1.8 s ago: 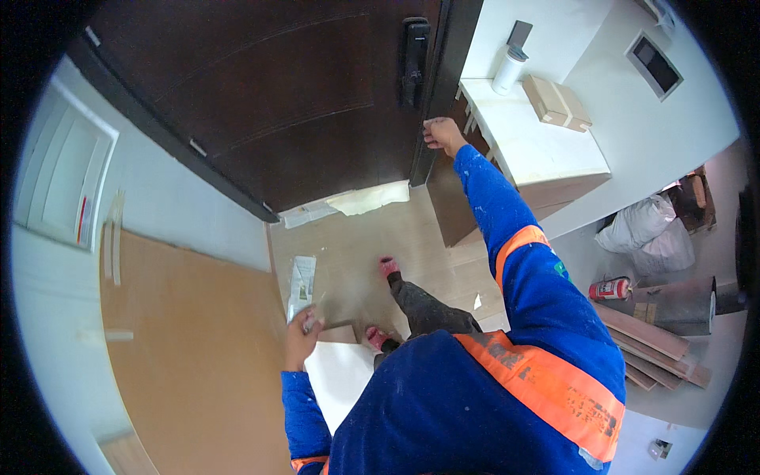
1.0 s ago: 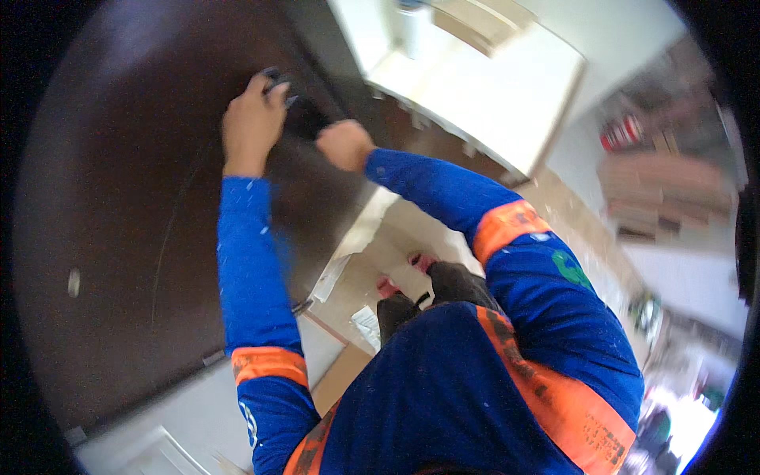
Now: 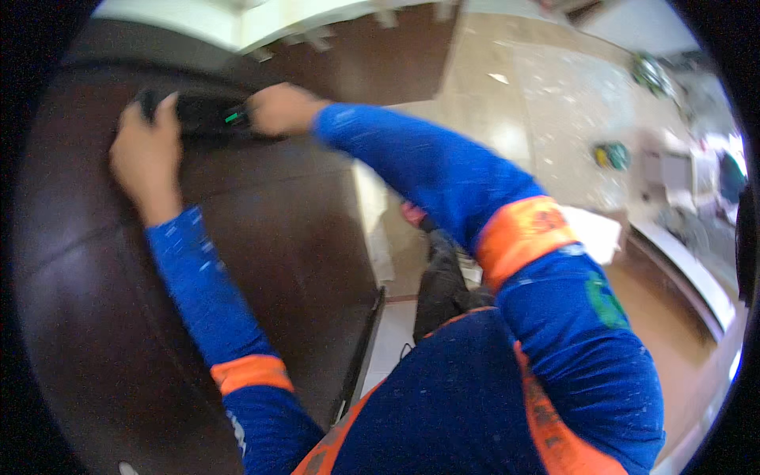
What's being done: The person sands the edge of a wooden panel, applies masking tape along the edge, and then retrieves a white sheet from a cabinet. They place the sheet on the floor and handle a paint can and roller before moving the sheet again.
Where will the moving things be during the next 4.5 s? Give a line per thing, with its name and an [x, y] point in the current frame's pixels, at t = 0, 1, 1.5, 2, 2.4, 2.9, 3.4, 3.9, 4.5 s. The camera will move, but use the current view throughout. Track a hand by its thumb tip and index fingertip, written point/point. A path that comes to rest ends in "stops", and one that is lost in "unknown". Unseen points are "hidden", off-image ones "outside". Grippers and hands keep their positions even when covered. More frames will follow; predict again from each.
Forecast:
dark brown door with black handle: [226, 255] [170, 268] [368, 200] [515, 246] [544, 335] [547, 342] [546, 379] [527, 389] [399, 376]
left hand: [167, 94]/[136, 107] [216, 37]/[184, 48] [464, 25]/outside [636, 201]/[624, 173] [656, 257]/[655, 237] [669, 270]/[674, 252] [674, 290]/[682, 274] [670, 297]/[679, 284] [623, 327]/[642, 309]
right hand: [250, 115]/[258, 113] [282, 76]/[287, 87] [421, 90]/[427, 111] [536, 170]/[533, 187] [567, 208]/[559, 223] [578, 221]/[573, 236] [590, 239]/[585, 254] [595, 249]/[588, 264] [588, 265]/[587, 279]

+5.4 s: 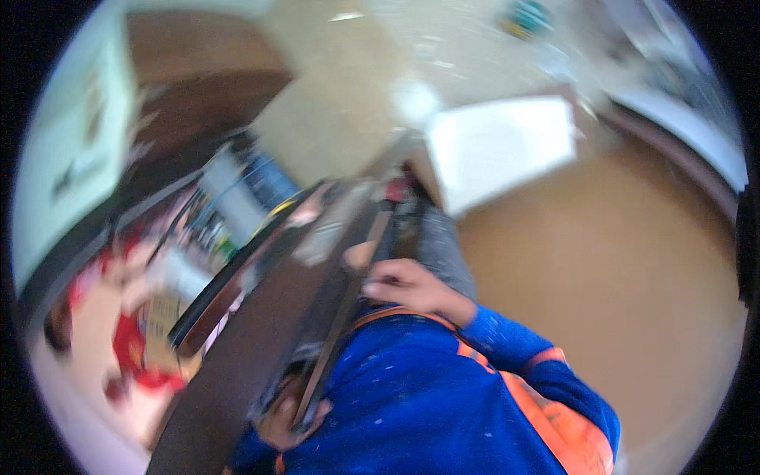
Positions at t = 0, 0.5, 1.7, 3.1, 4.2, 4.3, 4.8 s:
dark brown door with black handle: [267, 344] [313, 341] [315, 305] [313, 324] [459, 175] stops
white cover sheet: [499, 152] [499, 152] [499, 152] [499, 152] [524, 121] [523, 121] [505, 116]
low brown wooden box: [425, 172] [425, 172] [433, 166] [435, 178] [448, 167] [443, 168] [424, 168]
left hand: [295, 402]/[283, 370] [271, 396]/[242, 369] [254, 394]/[208, 378] [249, 358]/[219, 336] [469, 153]/[460, 142] [476, 130]/[466, 113] [434, 114]/[426, 108]
right hand: [365, 289]/[370, 292] [473, 241]/[470, 245] [419, 185]/[426, 182] [497, 240]/[502, 233] [528, 156]/[528, 155] [522, 149]/[524, 148] [514, 147]/[515, 150]

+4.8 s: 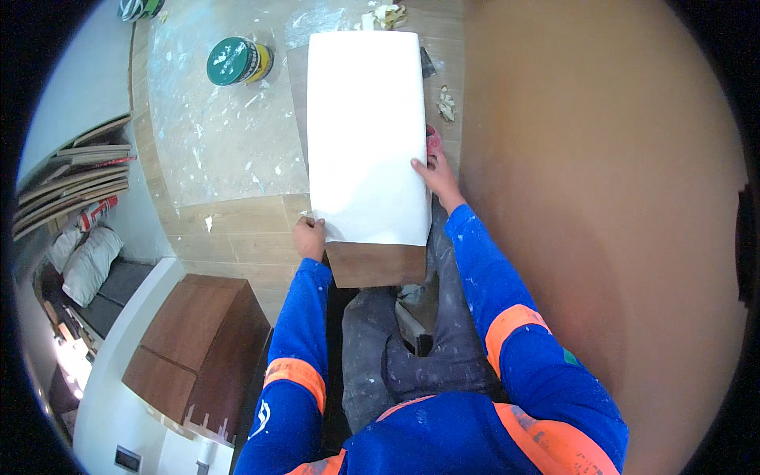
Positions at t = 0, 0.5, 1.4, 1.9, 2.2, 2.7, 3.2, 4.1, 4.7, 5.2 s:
dark brown door with black handle: [332, 368] [332, 368] [332, 368] [332, 368] [310, 434] [302, 397] [293, 376] [340, 410] [371, 428] [371, 428]
white cover sheet: [368, 140] [360, 146] [381, 90] [390, 79] stops
low brown wooden box: [376, 264] [377, 270] [371, 226] [372, 224] [381, 82] stops
green and yellow paint can: [239, 62] [239, 62] [239, 62] [239, 62] [239, 62] [239, 62] [239, 62] [239, 62] [241, 63] outside
left hand: [324, 223]/[314, 227] [322, 176]/[315, 172] [329, 103]/[322, 102] [320, 147]/[276, 139] [304, 372]/[286, 370] [317, 373]/[312, 365] [309, 370]/[308, 363] [115, 235]/[123, 236] [226, 58]/[228, 44] outside
right hand: [411, 158]/[422, 151] [404, 161]/[415, 159] [426, 107]/[439, 112] [428, 103]/[454, 105] [484, 87]/[525, 73] unknown

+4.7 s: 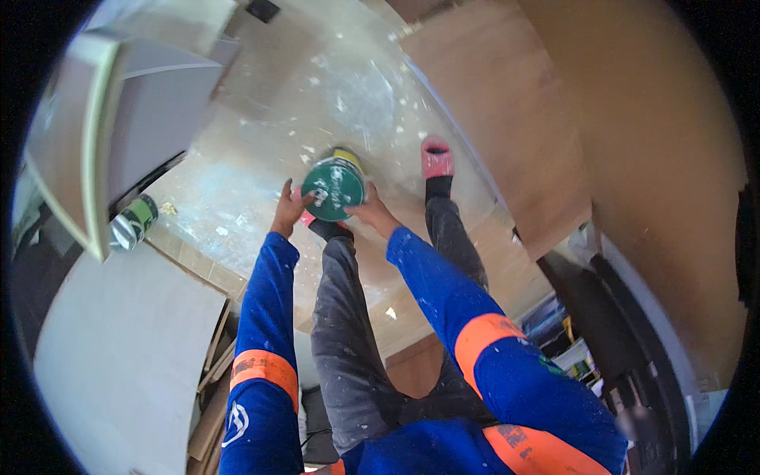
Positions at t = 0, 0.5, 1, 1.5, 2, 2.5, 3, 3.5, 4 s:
white cover sheet: [518, 124] [518, 124] [526, 85] [550, 104] [546, 153] [534, 170] stops
green and yellow paint can: [334, 186] [337, 89] [377, 43] stops
small cabinet with taped edges: [107, 137] [107, 137] [107, 137] [107, 137] [107, 137] [107, 137] [67, 113] [93, 126] [109, 113]
left hand: [314, 194]/[293, 181] [317, 85]/[303, 72] [321, 102]/[320, 70] [294, 299]/[287, 282] [293, 359]/[288, 346] [122, 330]/[148, 305] [101, 277]/[125, 250] [110, 268]/[133, 250] [110, 239]/[134, 226]
right hand: [345, 208]/[369, 180] [351, 117]/[383, 87] [575, 154]/[575, 141] [606, 158]/[600, 151] [550, 267]/[552, 248] [455, 212]/[452, 200] [221, 46]/[237, 55] [204, 57]/[217, 74] [226, 32]/[239, 46]

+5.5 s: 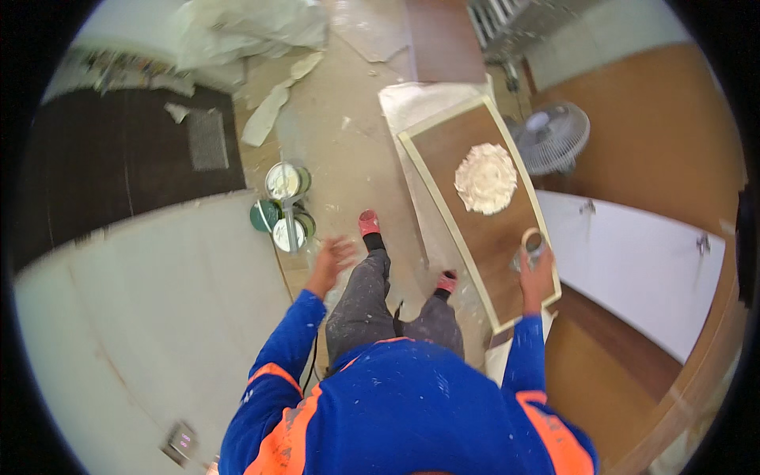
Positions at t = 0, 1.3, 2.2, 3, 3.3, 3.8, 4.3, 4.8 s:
small cabinet with taped edges: [487, 214] [487, 214] [487, 214] [446, 191] [444, 194] [460, 168] [493, 212] [493, 212]
panel wrapped in white sheet: [416, 113] [416, 113] [469, 133] [470, 128] [471, 128] [454, 157] [434, 189] [434, 189]
left hand: [331, 237]/[346, 239] [387, 59]/[379, 62] [469, 93]/[484, 93] [464, 100]/[471, 105] [470, 102]/[476, 107] [483, 88]/[494, 94] [381, 29]/[381, 26] [331, 115]/[337, 111]
right hand: [525, 256]/[549, 247] [397, 80]/[408, 88] [396, 116]/[386, 117] [416, 106]/[411, 111] [421, 104]/[412, 110] [419, 82]/[410, 84] [322, 95]/[321, 100] [263, 150]/[258, 153]

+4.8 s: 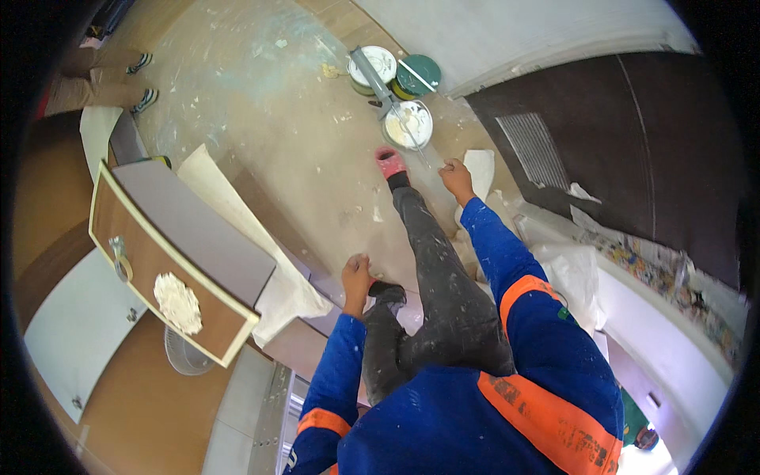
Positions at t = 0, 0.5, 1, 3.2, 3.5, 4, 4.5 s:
gray caulking gun: [373, 81] [368, 80] [336, 73] [293, 49] [316, 23] [380, 9] [379, 4]
green paint can with stained white lid: [407, 125] [411, 131] [408, 130] [355, 16] stops
green paint can with white lid: [372, 69] [372, 69] [372, 69] [386, 51] [385, 43] stops
left hand: [365, 252]/[366, 254] [393, 104]/[378, 117] [360, 104]/[351, 109] [319, 97]/[314, 98] [339, 65]/[336, 69] [394, 31]/[388, 39] [272, 149]/[280, 157]
right hand: [441, 170]/[447, 162] [414, 137]/[417, 139] [411, 137]/[412, 143] [389, 67]/[382, 68] [386, 64]/[382, 69] [426, 71]/[421, 62] [437, 61]/[433, 54]

